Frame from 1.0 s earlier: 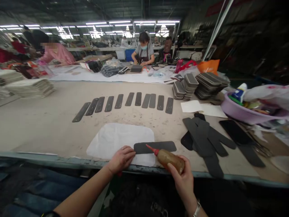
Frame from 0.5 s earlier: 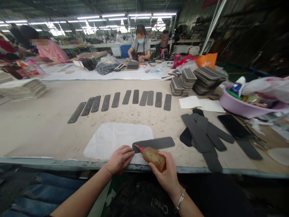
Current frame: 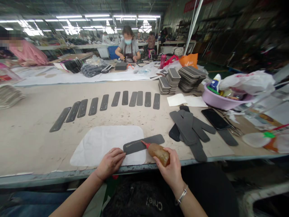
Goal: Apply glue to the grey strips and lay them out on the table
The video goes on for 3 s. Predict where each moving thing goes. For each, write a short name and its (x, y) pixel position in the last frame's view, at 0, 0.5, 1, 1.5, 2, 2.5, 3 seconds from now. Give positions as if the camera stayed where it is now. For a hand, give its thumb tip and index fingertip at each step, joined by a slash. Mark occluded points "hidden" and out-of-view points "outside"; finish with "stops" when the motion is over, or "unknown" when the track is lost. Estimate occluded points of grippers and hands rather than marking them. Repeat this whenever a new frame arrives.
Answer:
glue squeeze bottle with red nozzle: (158, 153) (177, 150) (147, 159) (144, 163) (176, 157) (155, 158) (180, 151)
right hand: (157, 157)/(164, 150) (174, 153)/(183, 147) (148, 163)/(154, 153) (145, 168)/(150, 158) (174, 160)/(183, 154) (155, 164)/(161, 154) (178, 153)/(187, 148)

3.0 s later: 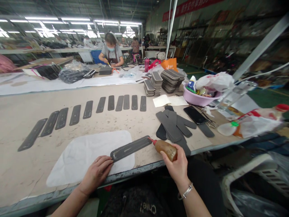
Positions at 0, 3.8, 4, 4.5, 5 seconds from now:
glue squeeze bottle with red nozzle: (165, 149) (179, 149) (197, 150) (209, 151) (202, 150)
left hand: (111, 165)/(114, 162) (122, 130)/(121, 128) (168, 137)/(168, 135) (177, 138)/(176, 139) unknown
right hand: (164, 152)/(172, 146) (187, 152)/(188, 147) (207, 155)/(208, 151) (221, 156)/(218, 153) (212, 154)/(211, 151)

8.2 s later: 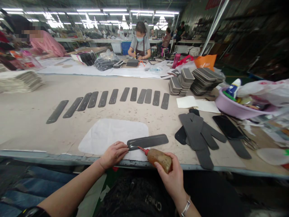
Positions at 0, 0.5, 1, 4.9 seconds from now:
glue squeeze bottle with red nozzle: (158, 159) (183, 158) (174, 155) hidden
right hand: (158, 163)/(166, 155) (179, 160)/(191, 155) (172, 158)/(181, 152) unknown

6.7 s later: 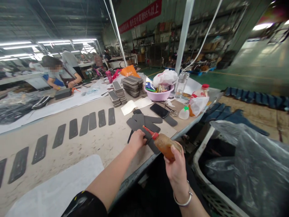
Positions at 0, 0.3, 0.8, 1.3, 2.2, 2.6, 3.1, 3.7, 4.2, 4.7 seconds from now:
glue squeeze bottle with red nozzle: (167, 146) (165, 146) (151, 154) (114, 178) (124, 161) (120, 167) (104, 193) (131, 161) (122, 167) (130, 154)
grey rounded strip: (139, 128) (138, 128) (110, 165) (100, 170) stops
left hand: (146, 139)/(145, 140) (143, 136)/(144, 136) (86, 183)/(97, 180) (79, 209)/(85, 199) (79, 209)/(84, 200) (79, 209)/(85, 200) (79, 209)/(85, 200) (79, 208)/(84, 200) (79, 207)/(84, 200) (81, 206)/(84, 202)
right hand: (173, 147)/(175, 143) (171, 147)/(173, 143) (154, 154)/(158, 147) (114, 182)/(122, 166) (122, 165)/(130, 154) (118, 174)/(126, 159) (104, 198)/(109, 180) (128, 166)/(136, 154) (120, 172)/(127, 160) (129, 156)/(136, 147)

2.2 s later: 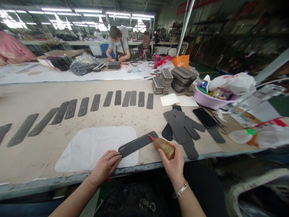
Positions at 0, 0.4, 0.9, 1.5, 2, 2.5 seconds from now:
glue squeeze bottle with red nozzle: (163, 148) (160, 151) (143, 163) (171, 152) (161, 152) (170, 145)
right hand: (161, 150)/(170, 145) (158, 155)/(167, 148) (142, 166)/(149, 155) (168, 154)/(178, 149) (160, 155)/(167, 148) (169, 146)/(178, 142)

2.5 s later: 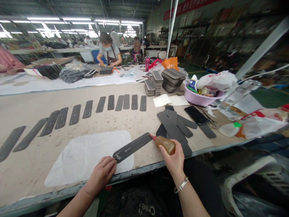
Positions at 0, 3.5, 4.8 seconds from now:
glue squeeze bottle with red nozzle: (164, 145) hidden (209, 153)
grey rounded strip: (132, 147) (15, 155) hidden
left hand: (116, 165)/(118, 163) outside (177, 138)/(176, 140)

